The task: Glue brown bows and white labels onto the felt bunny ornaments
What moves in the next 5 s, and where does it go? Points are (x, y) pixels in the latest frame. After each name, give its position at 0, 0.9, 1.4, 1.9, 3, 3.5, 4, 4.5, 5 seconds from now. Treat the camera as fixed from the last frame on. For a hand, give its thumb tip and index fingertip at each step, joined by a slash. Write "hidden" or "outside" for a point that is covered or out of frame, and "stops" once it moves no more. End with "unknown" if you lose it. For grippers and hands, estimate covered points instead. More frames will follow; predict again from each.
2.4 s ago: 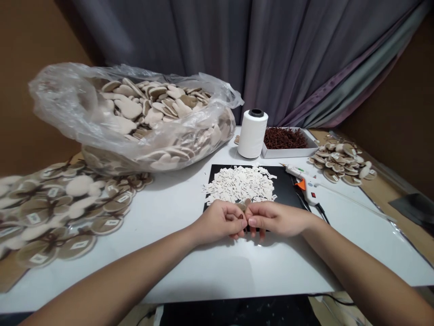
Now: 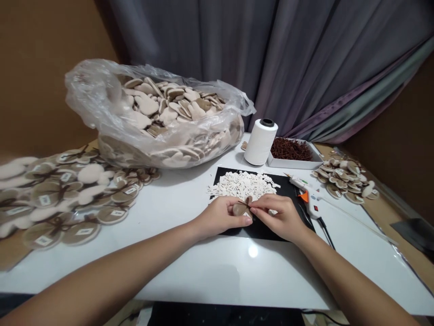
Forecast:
brown felt bunny ornament: (242, 210) (243, 221) (239, 222) (241, 221) (245, 209) (246, 209) (247, 215) (245, 213) (243, 205)
left hand: (252, 220)/(246, 217) (248, 214)/(246, 220) (243, 217)/(241, 221) (244, 214)/(246, 218) (253, 213)/(247, 212) (255, 215)/(250, 211) (255, 210)/(249, 213) (250, 208)/(243, 214) (246, 200)/(240, 207)
right hand: (255, 209)/(247, 210) (253, 212)/(245, 207) (252, 216)/(237, 210) (253, 216)/(238, 205) (253, 205)/(251, 204) (254, 209)/(256, 210) (253, 210)/(256, 212) (256, 212)/(258, 213) (252, 207)/(253, 209)

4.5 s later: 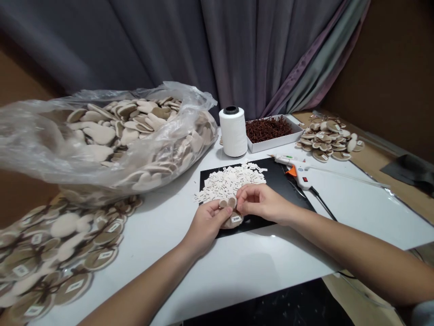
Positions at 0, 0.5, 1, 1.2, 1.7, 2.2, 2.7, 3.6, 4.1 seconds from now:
brown felt bunny ornament: (231, 215) (227, 207) (229, 205) (228, 202) (228, 204) (227, 207) (235, 220) (228, 207) hidden
left hand: (235, 207)/(232, 214) (229, 201)/(226, 209) (207, 188)/(210, 190) (218, 196)/(218, 188) (222, 204)/(223, 199) (225, 205)/(214, 195) (235, 213)/(217, 181) (201, 191)/(210, 180) (199, 184)/(203, 182)
right hand: (240, 210)/(242, 211) (235, 207)/(239, 208) (231, 209)/(241, 211) (232, 211)/(239, 211) (234, 208)/(236, 209) (231, 213)/(238, 209) (232, 208)/(239, 215) (229, 213)/(237, 209) (274, 139)/(281, 146)

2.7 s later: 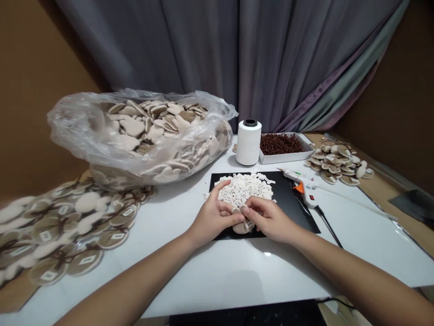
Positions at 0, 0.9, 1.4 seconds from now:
brown felt bunny ornament: (243, 222) (238, 208) hidden
left hand: (244, 215)/(229, 183) (217, 189)/(223, 181) (215, 183)/(217, 182)
right hand: (242, 211)/(247, 218) (241, 213)/(246, 212) (290, 153)/(295, 160)

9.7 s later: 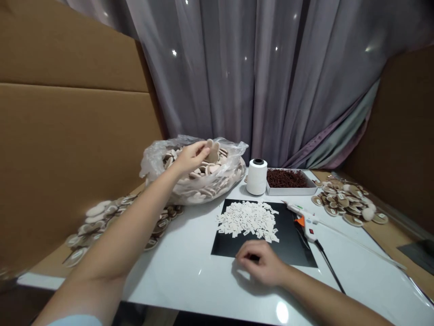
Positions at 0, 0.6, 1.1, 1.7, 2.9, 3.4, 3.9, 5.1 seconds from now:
brown felt bunny ornament: (212, 151) (236, 257) (241, 245) (237, 242) (238, 243) (237, 245) (242, 244) (237, 241)
left hand: (213, 157)/(216, 155) (231, 247)/(233, 246) (242, 257)/(239, 256) (240, 252)/(235, 247) (237, 255)/(234, 251) unknown
right hand: (244, 259)/(240, 264) (249, 261)/(246, 261) (246, 252)/(242, 252) (244, 247)/(242, 249) (243, 249)/(243, 254) (244, 253)/(244, 253) (243, 253)/(242, 247) (241, 248)/(239, 251)

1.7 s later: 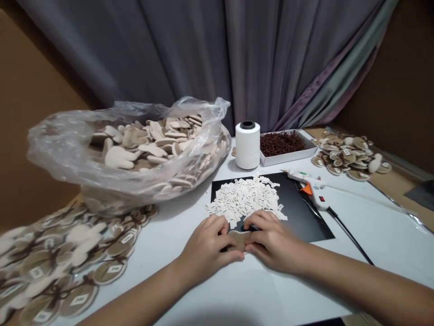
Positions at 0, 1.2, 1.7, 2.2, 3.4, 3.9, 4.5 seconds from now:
left hand: (244, 254)/(236, 248) (242, 265)/(236, 257) unknown

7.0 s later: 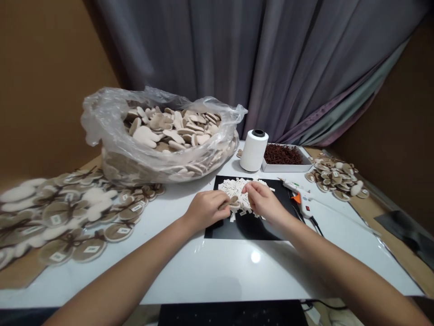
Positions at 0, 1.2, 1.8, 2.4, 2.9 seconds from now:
brown felt bunny ornament: (233, 204) (252, 201) (251, 198) (245, 198) (247, 198)
left hand: (227, 205)/(226, 208) (250, 202)/(248, 207) (249, 200)/(249, 205) (244, 201)/(246, 202) (246, 201)/(246, 202)
right hand: (246, 186)/(244, 194) (256, 203)/(257, 211) (252, 194)/(253, 203) (249, 195)/(248, 201) (257, 204)/(254, 207)

